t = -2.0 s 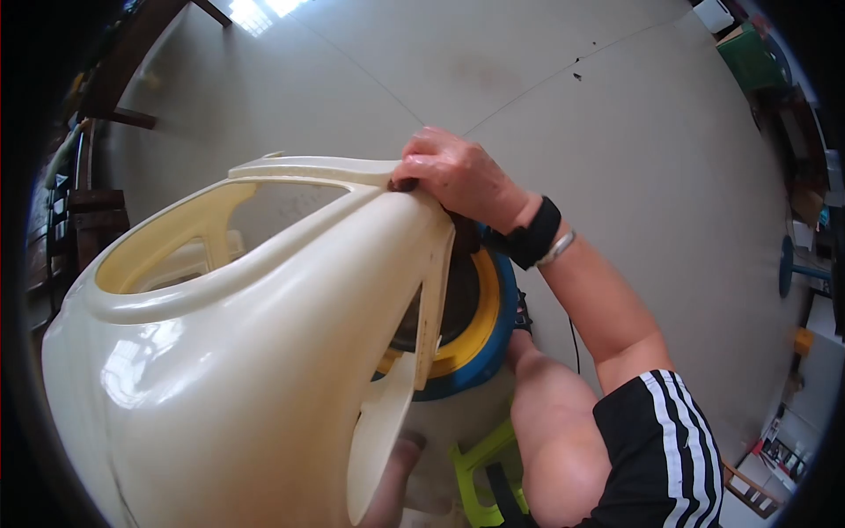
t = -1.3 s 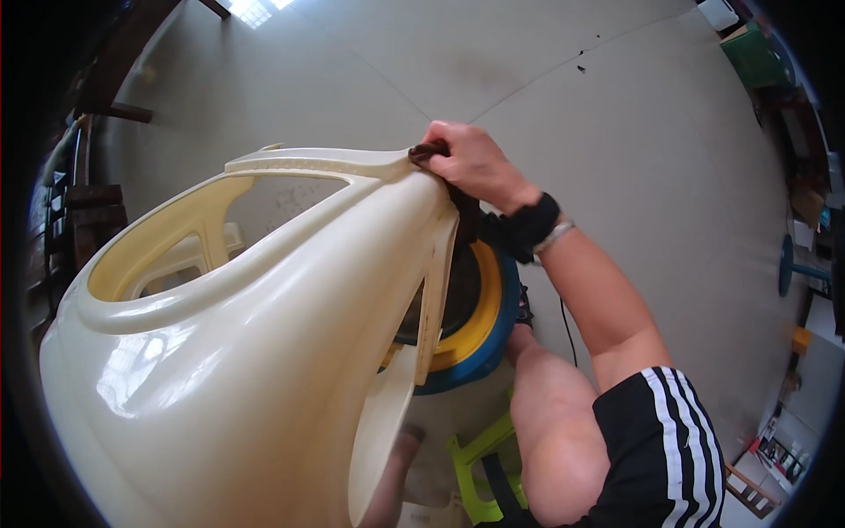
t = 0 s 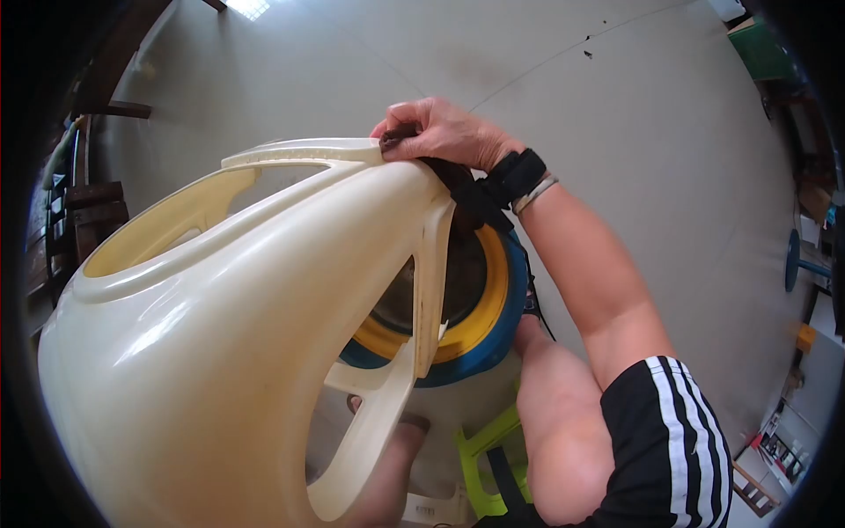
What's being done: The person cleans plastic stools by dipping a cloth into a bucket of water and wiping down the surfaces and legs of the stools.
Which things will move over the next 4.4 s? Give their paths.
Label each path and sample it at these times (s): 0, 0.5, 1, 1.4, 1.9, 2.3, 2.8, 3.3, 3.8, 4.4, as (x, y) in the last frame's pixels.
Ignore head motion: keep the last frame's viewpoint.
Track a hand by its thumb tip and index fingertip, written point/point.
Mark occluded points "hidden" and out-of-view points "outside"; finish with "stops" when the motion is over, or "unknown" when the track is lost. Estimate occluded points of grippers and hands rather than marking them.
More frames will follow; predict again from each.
dark brown cloth: (442, 174) (443, 172) (447, 165) (451, 175) (445, 155) (425, 199) (420, 212) (415, 218) (412, 211) (432, 274)
right hand: (389, 153)/(393, 148) (391, 155)/(394, 149) (403, 149)/(399, 141) (402, 153)/(394, 145) (445, 157)/(446, 154) (439, 197)/(425, 194) (438, 199)/(422, 194) (433, 225)/(420, 215) (434, 216)/(430, 208) (433, 342)/(425, 337)

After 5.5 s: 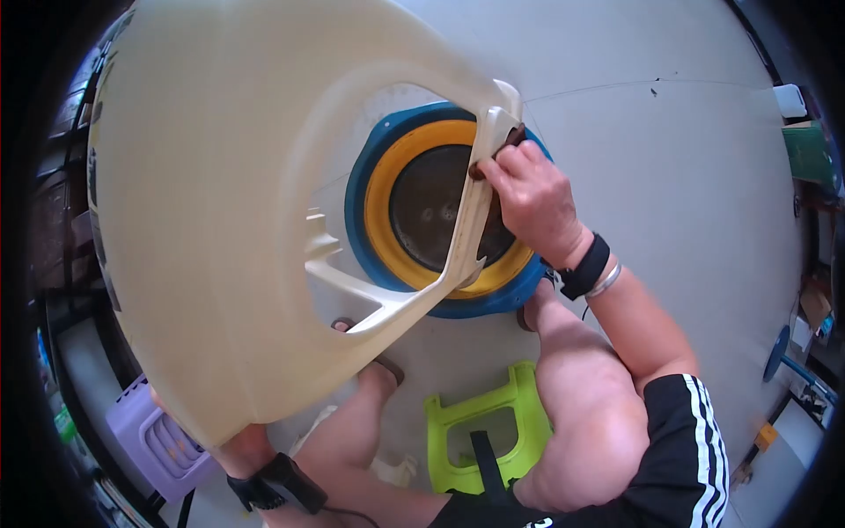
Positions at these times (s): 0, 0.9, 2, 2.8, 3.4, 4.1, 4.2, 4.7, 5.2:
cream plastic stool with floral seat: (257, 205) (241, 239) (207, 261) (198, 269) (206, 270) (203, 272) (206, 273) (208, 280) (208, 269)
dark brown cloth: (491, 161) (498, 200) (460, 190) (466, 209) (451, 224) (454, 228) (453, 203) (461, 242) (431, 227)
left hand: (175, 385)/(184, 356) (174, 353)/(193, 305) (181, 351)/(204, 307) (181, 354)/(200, 308) (187, 343)/(208, 303) (184, 338)/(206, 298) (185, 337)/(207, 298) (187, 341)/(207, 300) (185, 332)/(208, 292)
right hand: (490, 198)/(486, 186) (499, 136)/(498, 125) (461, 171)/(459, 165) (457, 161)/(453, 157) (450, 221)/(442, 214) (462, 199)/(455, 187) (452, 172)/(448, 157) (437, 188)/(435, 189) (432, 232)/(422, 228)

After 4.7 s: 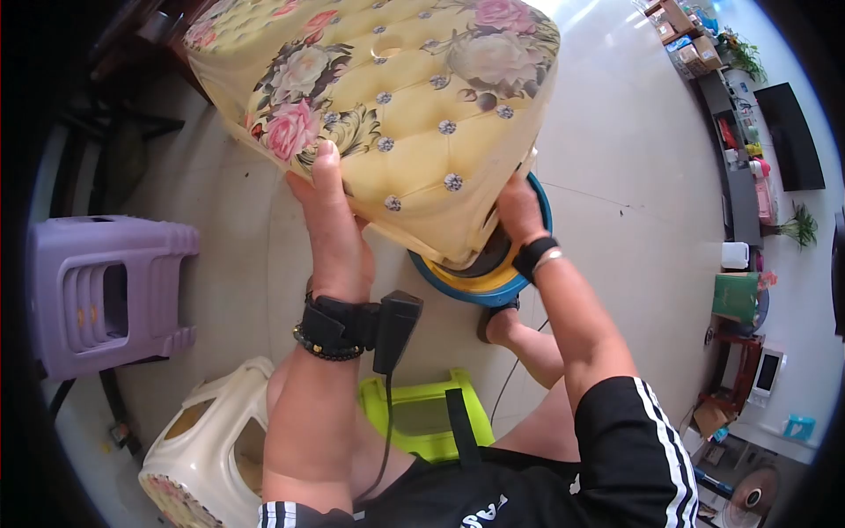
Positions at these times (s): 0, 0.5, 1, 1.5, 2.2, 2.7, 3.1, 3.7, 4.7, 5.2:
cream plastic stool with floral seat: (412, 121) (404, 116) (407, 114) (403, 117) (401, 96) (419, 93) (412, 130) (436, 135) stops
dark brown cloth: (496, 235) (489, 213) (538, 179) (534, 164) (511, 167) (487, 182) (495, 217) (486, 226) (514, 206) (476, 230)
left hand: (321, 147)/(332, 140) (317, 140)/(329, 137) (322, 139)/(325, 138) (321, 139)/(324, 140) (320, 146)/(337, 140) (325, 137)/(343, 135) (326, 144)/(338, 147) (394, 192)/(402, 188) (427, 186)/(417, 185) (422, 185)/(418, 182)
right hand: (500, 192)/(497, 192) (487, 217)/(484, 211) (560, 172)/(560, 162) (539, 143)/(537, 140) (517, 136)/(516, 134) (489, 184)/(486, 181) (506, 231)/(497, 221) (493, 245)/(489, 244) (489, 196)/(488, 192) (488, 250)/(479, 246)

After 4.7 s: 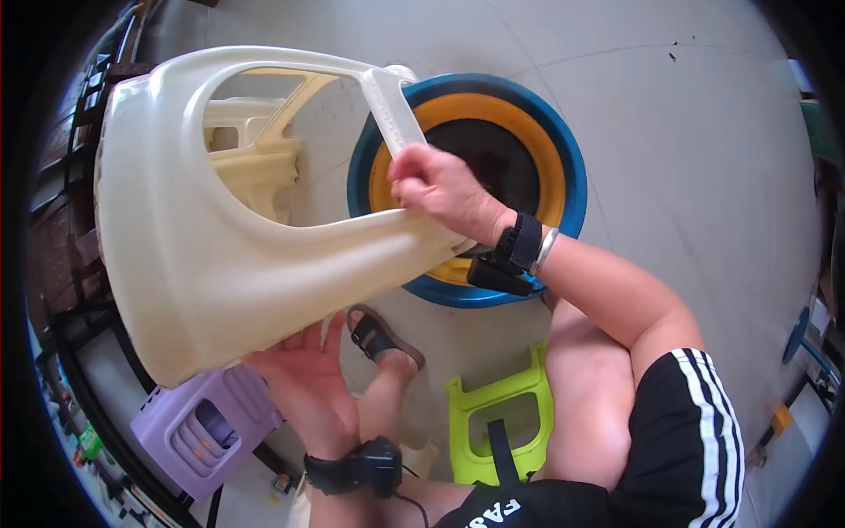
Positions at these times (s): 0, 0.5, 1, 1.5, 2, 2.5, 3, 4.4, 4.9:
cream plastic stool with floral seat: (244, 218) (237, 219) (238, 226) (243, 224) (238, 229) (242, 230) (245, 227) (254, 237) (245, 235)
dark brown cloth: (469, 165) (479, 181) (431, 196) (472, 201) (465, 192) (464, 181) (487, 167) (475, 191) (486, 179)
right hand: (417, 180)/(412, 174) (505, 200)/(494, 197) (428, 210)/(420, 200) (462, 231)/(455, 228) (451, 209)/(447, 201) (466, 194)/(464, 189) (509, 186)/(502, 183) (488, 223)/(475, 213) (508, 194)/(492, 187)

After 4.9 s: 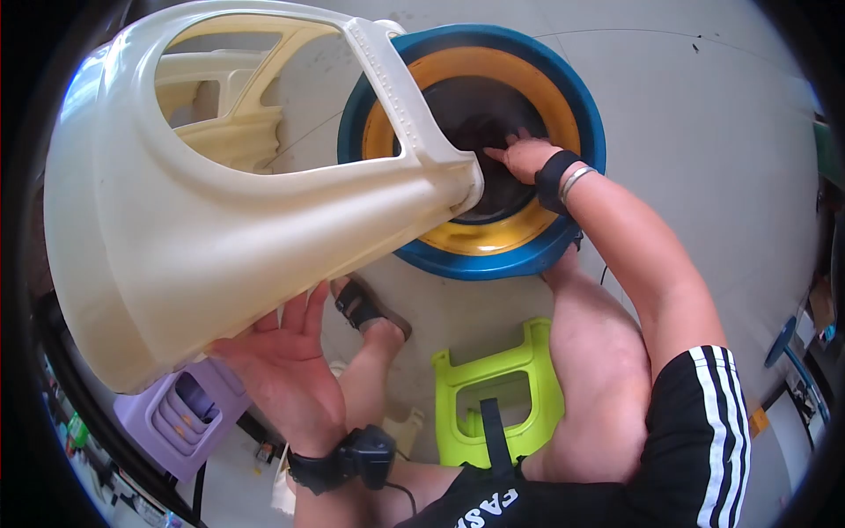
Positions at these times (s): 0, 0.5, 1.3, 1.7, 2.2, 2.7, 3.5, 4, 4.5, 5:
dark brown cloth: (491, 143) (479, 185) (471, 157) (478, 167) (506, 136) (501, 148) (492, 152) (451, 159) (446, 175) (455, 166)
right hand: (514, 159)/(497, 151) (481, 177)/(480, 176) (474, 162)/(474, 168) (485, 191)/(473, 179) (527, 150)/(523, 147) (527, 164)/(517, 159) (525, 167)/(514, 162) (434, 201)/(428, 186) (449, 191)/(430, 177) (466, 197)/(442, 176)

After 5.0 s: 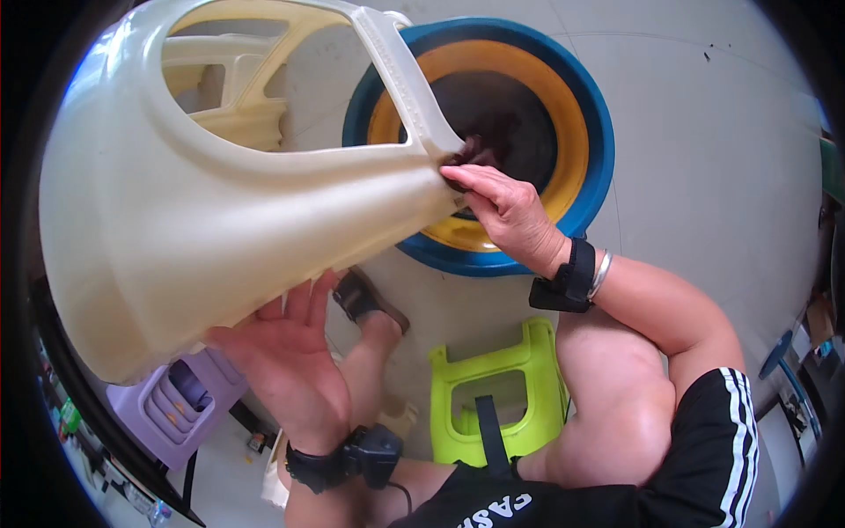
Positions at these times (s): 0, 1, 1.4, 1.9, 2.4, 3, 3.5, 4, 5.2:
cream plastic stool with floral seat: (218, 178) (214, 180) (221, 186) (222, 186) (218, 183) (232, 175) (228, 179) (232, 173) (229, 209)
dark brown cloth: (465, 161) (483, 165) (481, 169) (472, 192) (483, 177) (503, 176) (477, 146) (482, 188) (472, 147)
left hand: (200, 332)/(242, 252) (195, 337)/(240, 254) (203, 329)/(255, 252) (212, 320)/(266, 250) (216, 310)/(267, 240) (361, 295)/(341, 260) (361, 274)/(347, 262) (379, 252)/(373, 247) (372, 257)/(371, 257)
right hand: (474, 193)/(451, 170) (492, 175)/(481, 157) (487, 191)/(480, 185) (485, 217)/(471, 206) (503, 196)/(487, 186) (522, 175)/(515, 175) (491, 155)/(487, 143) (503, 185)/(498, 184) (492, 169)/(477, 157)

